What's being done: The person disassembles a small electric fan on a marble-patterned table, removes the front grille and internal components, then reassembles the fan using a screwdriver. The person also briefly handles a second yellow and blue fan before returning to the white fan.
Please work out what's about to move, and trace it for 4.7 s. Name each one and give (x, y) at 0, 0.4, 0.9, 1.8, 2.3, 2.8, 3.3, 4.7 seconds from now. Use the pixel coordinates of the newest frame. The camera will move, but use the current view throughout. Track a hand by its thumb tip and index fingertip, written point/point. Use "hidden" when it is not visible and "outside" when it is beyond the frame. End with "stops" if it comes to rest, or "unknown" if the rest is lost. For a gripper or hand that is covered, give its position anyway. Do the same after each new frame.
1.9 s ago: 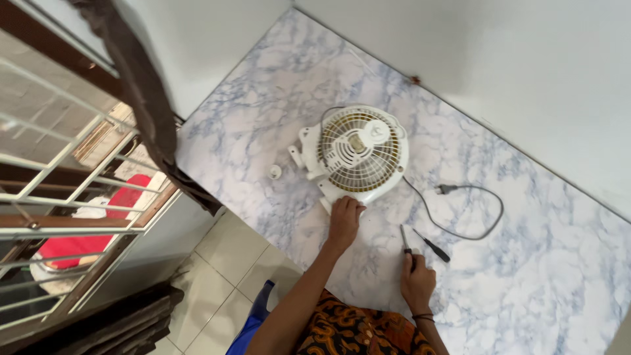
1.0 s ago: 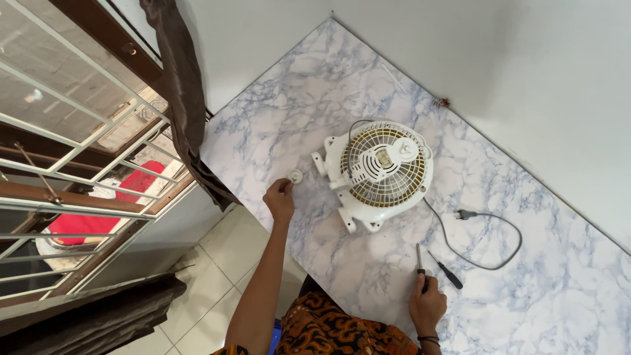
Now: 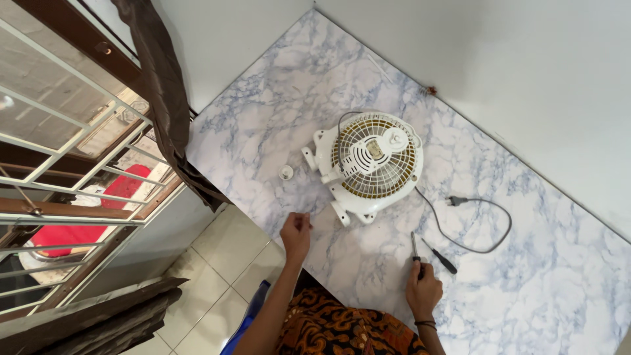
white electric fan: (370, 161) (370, 161) (370, 161) (370, 161) (370, 161) (376, 167) (378, 181) (377, 179)
large black-handled screwdriver: (416, 259) (419, 266) (420, 271) (428, 272) (428, 267) (425, 265) (424, 267) (437, 302)
left hand: (307, 213)/(305, 219) (371, 314)/(375, 317) (362, 333)/(363, 329) outside (344, 227)/(328, 201) (371, 236)/(353, 213) (396, 252)/(370, 227) (383, 270)/(393, 237)
right hand: (417, 262)/(417, 268) (422, 265)/(423, 271) (424, 265)/(425, 271) (424, 266)/(425, 273) (420, 264)/(420, 270) (414, 266)/(420, 271) (415, 266)/(422, 271) (444, 267)/(449, 258)

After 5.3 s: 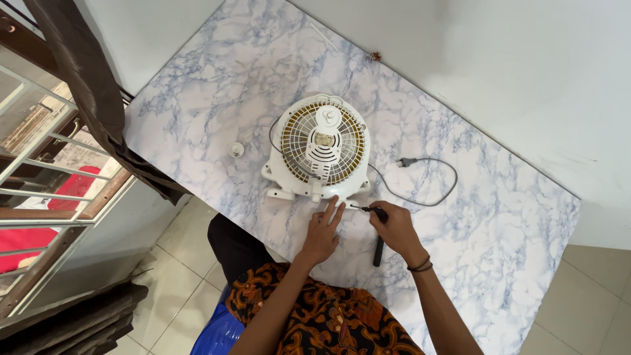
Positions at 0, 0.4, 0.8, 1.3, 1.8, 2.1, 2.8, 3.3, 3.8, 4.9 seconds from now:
small black screwdriver: (373, 210) (358, 205) (349, 203) (349, 201) (349, 204) (349, 201) (352, 205) (348, 205) (360, 205) (348, 206)
left hand: (335, 238)/(344, 205) (336, 238)/(345, 206) (334, 239)/(344, 206) (334, 238)/(344, 206) (344, 220)/(344, 200) (349, 203)/(352, 197) (347, 206)/(347, 198) (350, 206)/(344, 199) (333, 230)/(332, 223) (345, 224)/(343, 205)
right hand: (372, 214)/(371, 207) (354, 206)/(361, 208) (348, 205)/(357, 208) (353, 206)/(355, 203) (352, 210)/(355, 205) (349, 202)/(357, 205) (348, 209)/(351, 201) (355, 212)/(346, 203) (353, 204)/(370, 208) (354, 213)/(352, 203)

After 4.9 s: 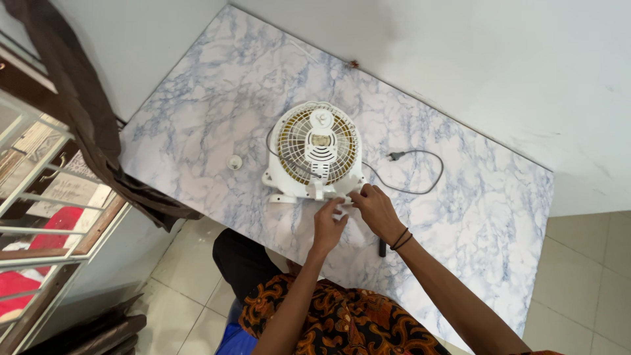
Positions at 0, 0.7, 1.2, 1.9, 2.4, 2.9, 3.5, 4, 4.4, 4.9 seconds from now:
small black screwdriver: (350, 198) (357, 200) (361, 199) (359, 198) (355, 199) (353, 195) (354, 197) (380, 203) (382, 215) (361, 209)
left hand: (347, 217)/(344, 200) (347, 204)/(350, 200) (348, 205)/(348, 201) (347, 200)/(342, 202) (350, 207)/(352, 196) (345, 198)/(344, 199) (343, 206)/(350, 192) (338, 228)/(340, 221) (343, 230)/(345, 205) (344, 229)/(347, 204)
right hand: (355, 205)/(353, 196) (352, 206)/(357, 195) (355, 208)/(356, 196) (352, 202)/(359, 197) (357, 204)/(352, 194) (347, 199)/(356, 196) (366, 206)/(347, 203) (378, 207)/(376, 199) (374, 216)/(376, 211) (357, 209)/(362, 206)

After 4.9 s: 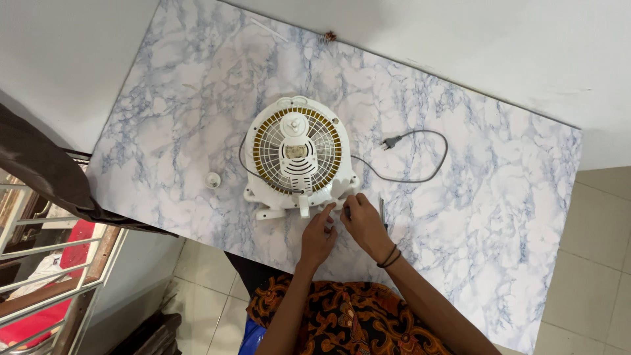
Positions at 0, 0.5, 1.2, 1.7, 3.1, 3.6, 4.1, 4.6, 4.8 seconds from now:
small black screwdriver: (347, 210) (345, 210) (351, 205) (350, 209) (344, 203) (341, 192) (340, 198) (349, 189) (344, 187)
left hand: (335, 229)/(334, 203) (340, 225)/(337, 209) (355, 209)/(349, 204) (350, 216)/(343, 207) (332, 224)/(330, 222) (284, 223)/(266, 209) stops
right hand: (343, 210)/(348, 206) (341, 209)/(348, 208) (346, 204)/(351, 196) (348, 213)/(345, 201) (344, 206)/(353, 205) (346, 196)/(348, 196) (350, 205)/(355, 208) (351, 190)/(357, 186) (352, 193)/(351, 191)

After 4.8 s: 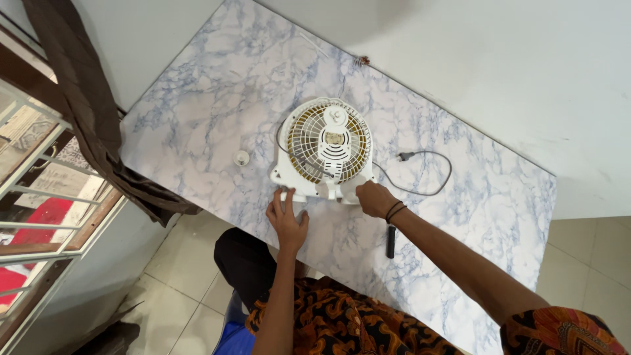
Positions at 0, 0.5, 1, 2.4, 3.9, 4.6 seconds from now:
white electric fan: (326, 150) (328, 151) (329, 150) (365, 143) (376, 140) (376, 140)
left hand: (305, 215)/(293, 190) (311, 217)/(294, 190) (315, 218)/(294, 190) (305, 165)/(318, 142) (362, 203)/(355, 185) (364, 202)/(356, 184)
right hand: (365, 199)/(364, 198) (366, 205)/(367, 205) (369, 198)/(374, 198) (361, 210)/(370, 214) (361, 201)/(358, 191) (361, 202)/(358, 188)

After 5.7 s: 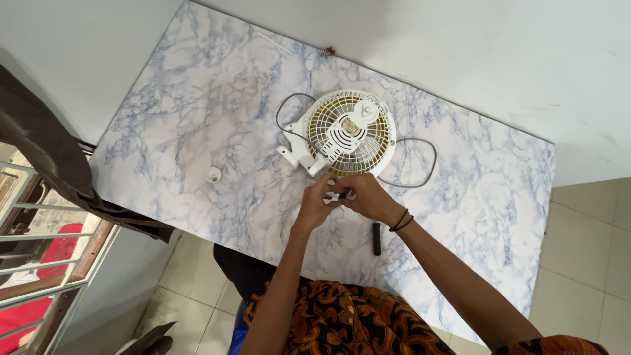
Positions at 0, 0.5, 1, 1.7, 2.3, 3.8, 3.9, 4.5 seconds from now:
small black screwdriver: (342, 195) (341, 196) (345, 194) (343, 196) (343, 197) (386, 210) (394, 220) (388, 233)
left hand: (344, 201)/(336, 181) (343, 201)/(339, 182) (344, 205)/(336, 185) (345, 203)/(335, 185) (347, 203)/(338, 183) (329, 198)/(324, 187) (329, 197)/(324, 186) (343, 206)/(336, 196)
right hand: (339, 203)/(333, 190) (335, 205)/(332, 194) (343, 203)/(338, 188) (340, 206)/(339, 194) (338, 207)/(337, 194) (404, 204)/(394, 203) (408, 215)/(399, 213) (398, 233)/(391, 231)

